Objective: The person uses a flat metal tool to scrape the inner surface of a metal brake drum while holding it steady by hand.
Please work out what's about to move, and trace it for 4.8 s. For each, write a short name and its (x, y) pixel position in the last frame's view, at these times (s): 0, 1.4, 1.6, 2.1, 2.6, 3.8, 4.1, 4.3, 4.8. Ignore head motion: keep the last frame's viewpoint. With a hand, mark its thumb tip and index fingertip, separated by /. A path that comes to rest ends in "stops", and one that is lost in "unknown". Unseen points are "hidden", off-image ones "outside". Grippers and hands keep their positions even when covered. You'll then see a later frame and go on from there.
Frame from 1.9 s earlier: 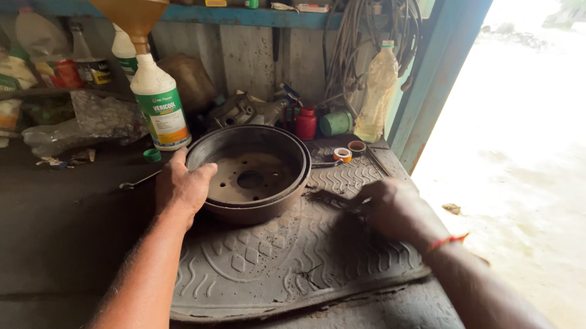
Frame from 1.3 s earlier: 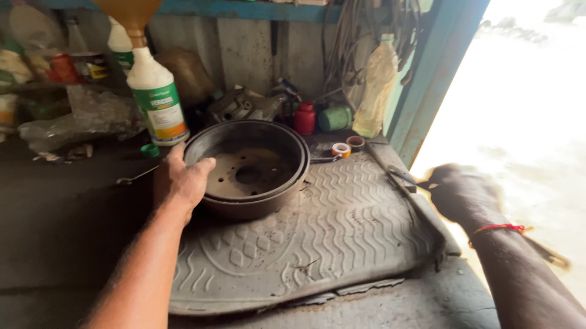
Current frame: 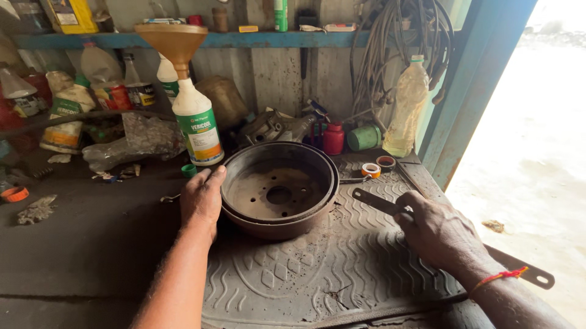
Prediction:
round metal brake drum: (279, 189) (280, 214) (276, 212) (316, 223) (333, 218) (349, 225) (342, 224) (338, 225) (356, 218)
long flat metal scraper bar: (451, 238) (440, 211) (441, 210) (484, 225) (454, 225) (457, 285) (467, 270) (439, 274) (450, 227)
left hand: (222, 168)/(218, 170) (203, 163)/(201, 168) (210, 158)/(224, 162) (241, 162)/(244, 167) (275, 169)/(274, 166) (281, 170)/(289, 172) (278, 170)/(287, 171) (276, 169)/(284, 172) (293, 171)/(302, 171)
right hand: (397, 218)/(402, 210) (412, 197)/(418, 191) (417, 197)/(416, 187) (423, 190)/(427, 189) (403, 204)/(399, 199) (393, 245)/(387, 232) (397, 232)/(389, 220) (373, 243)/(386, 215) (400, 197)/(404, 195)

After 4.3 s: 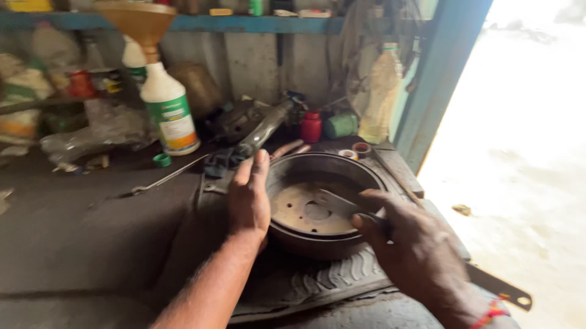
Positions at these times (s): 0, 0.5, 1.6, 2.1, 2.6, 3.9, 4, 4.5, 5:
round metal brake drum: (324, 205) (342, 197) (332, 200) (329, 195) (332, 200) (341, 197) (346, 198) (338, 201) (334, 198)
long flat metal scraper bar: (421, 247) (431, 202) (435, 254) (424, 263) (460, 253) (403, 140) (398, 142) (379, 163) (381, 167)
left hand: (259, 151)/(268, 154) (277, 152)/(286, 152) (285, 149)/(272, 138) (244, 148)/(258, 154) (255, 149)/(287, 142) (265, 149)/(285, 149) (268, 148)/(286, 148) (261, 149)/(280, 150) (261, 149)/(275, 149)
right hand: (359, 220)/(371, 193) (384, 174)/(387, 173) (372, 222)/(359, 204) (364, 228)/(354, 209) (414, 226)/(399, 213) (342, 151)/(338, 146) (329, 160)/(324, 152) (322, 169)/(325, 165) (317, 168)/(322, 164)

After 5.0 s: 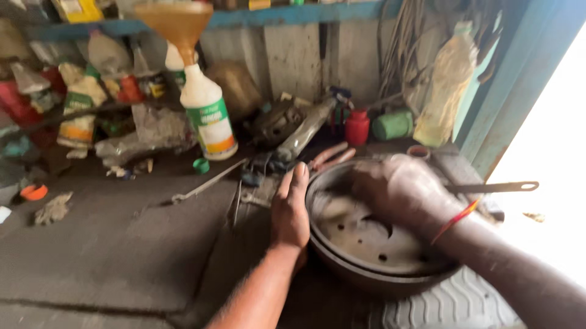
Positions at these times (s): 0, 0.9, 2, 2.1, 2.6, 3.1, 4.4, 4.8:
round metal brake drum: (381, 227) (383, 229) (383, 231) (385, 228) (382, 225) (384, 237) (382, 248) (374, 242)
long flat metal scraper bar: (440, 190) (435, 181) (439, 175) (435, 178) (428, 188) (449, 197) (520, 194) outside
left hand: (297, 170)/(311, 167) (299, 171)/(319, 169) (299, 169)/(323, 166) (300, 168)/(316, 165) (294, 168)/(316, 169) (298, 175)/(329, 169) (311, 179)/(335, 180) (305, 172)/(320, 180)
right hand: (360, 189)/(365, 183) (354, 180)/(360, 177) (362, 202)/(356, 199) (362, 206)/(348, 202) (352, 232)/(335, 226) (362, 214)/(347, 204) (472, 166)/(467, 152) (542, 250)/(530, 237)

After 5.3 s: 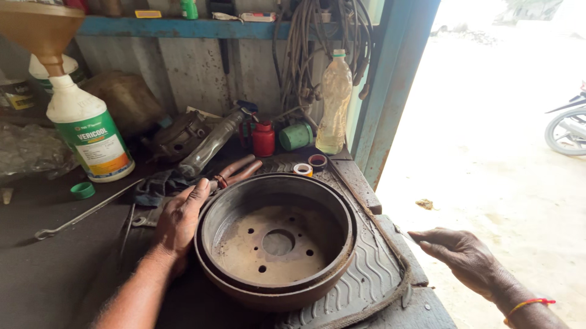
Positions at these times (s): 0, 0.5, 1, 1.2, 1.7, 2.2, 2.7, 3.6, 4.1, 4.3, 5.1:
round metal brake drum: (277, 242) (276, 242) (286, 240) (286, 240) (280, 241) (289, 238) (289, 234) (281, 242) (290, 240) (289, 240) (294, 233)
long flat metal scraper bar: (467, 267) (465, 266) (396, 167) (340, 146) (279, 143) (278, 145) (344, 196) (351, 228) (344, 227) (340, 223) (348, 225)
left hand: (203, 179)/(214, 184) (200, 180)/(221, 183) (204, 179)/(226, 191) (202, 179)/(227, 190) (205, 179)/(229, 187) (204, 180)/(230, 188) (203, 175)/(237, 175) (196, 176)/(239, 164) (203, 180)/(228, 191) stops
right hand: (420, 241)/(410, 236) (425, 246)/(418, 228) (337, 194)/(330, 186) (271, 194)/(270, 190) (237, 211)/(240, 209) (239, 211)/(248, 211) (276, 243)/(267, 229) (294, 242)/(275, 235) (269, 250)/(261, 250) (265, 236)/(261, 234) (278, 246)/(261, 233)

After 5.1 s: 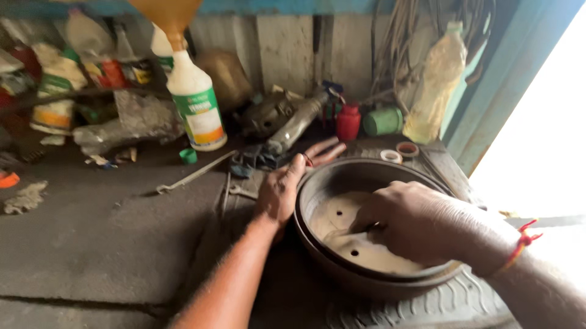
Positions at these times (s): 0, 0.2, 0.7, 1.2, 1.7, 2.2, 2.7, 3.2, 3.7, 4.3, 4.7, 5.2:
round metal brake drum: (380, 227) (372, 236) (375, 242) (368, 239) (370, 239) (375, 240) (375, 235) (374, 236) (373, 236) (372, 237) (371, 239) (391, 242)
long flat metal scraper bar: (458, 228) (444, 223) (466, 240) (447, 230) (453, 237) (436, 221) (422, 231) (417, 226) (411, 226) (420, 217) (468, 211) (477, 191)
left hand: (296, 158)/(311, 171) (299, 162)/(329, 153) (306, 193)/(310, 188) (307, 179)/(309, 183) (307, 177)/(310, 184) (310, 180)/(313, 185) (310, 176)/(314, 182) (308, 177)/(311, 182) (308, 177)/(312, 182) (308, 178)/(311, 183) (309, 184)/(311, 185) (306, 184)/(301, 195)
right hand: (369, 238)/(350, 222) (377, 231)/(354, 220) (373, 243)/(348, 234) (361, 242)/(344, 231) (366, 234)/(347, 223) (352, 226)/(337, 212) (352, 243)/(334, 232) (344, 238)/(331, 226) (346, 232)/(329, 221) (350, 222)/(333, 210) (375, 200)/(371, 180) (398, 185)/(383, 163)

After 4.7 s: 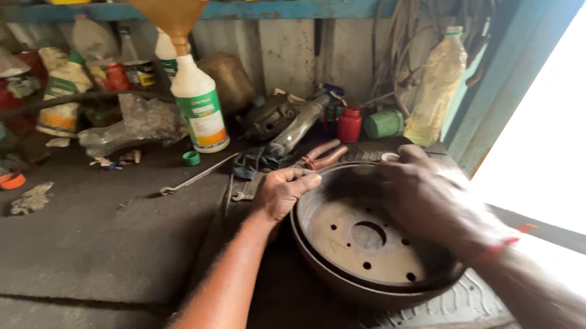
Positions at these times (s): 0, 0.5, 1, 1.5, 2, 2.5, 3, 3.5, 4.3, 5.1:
round metal brake drum: (377, 236) (397, 239) (403, 238) (394, 240) (398, 238) (398, 242) (393, 240) (392, 237) (387, 238) (386, 241)
long flat metal scraper bar: (476, 208) (486, 187) (478, 165) (471, 214) (468, 226) (462, 221) (459, 217) (450, 218) (461, 218) (476, 224)
left hand: (314, 180)/(317, 181) (312, 181)/(307, 192) (328, 184)/(332, 183) (322, 183)/(327, 187) (326, 183)/(335, 184) (328, 188)/(338, 185) (325, 184)/(328, 191) (324, 181)/(330, 190) (324, 182)/(330, 187) (327, 192)/(323, 202)
right hand: (382, 197)/(378, 177) (405, 182)/(390, 160) (387, 170)/(371, 150) (393, 236)/(384, 227) (393, 253)/(385, 246) (389, 244)/(376, 232) (381, 236)/(375, 222) (373, 233)/(366, 223) (369, 233)/(357, 218) (375, 256)/(362, 244)

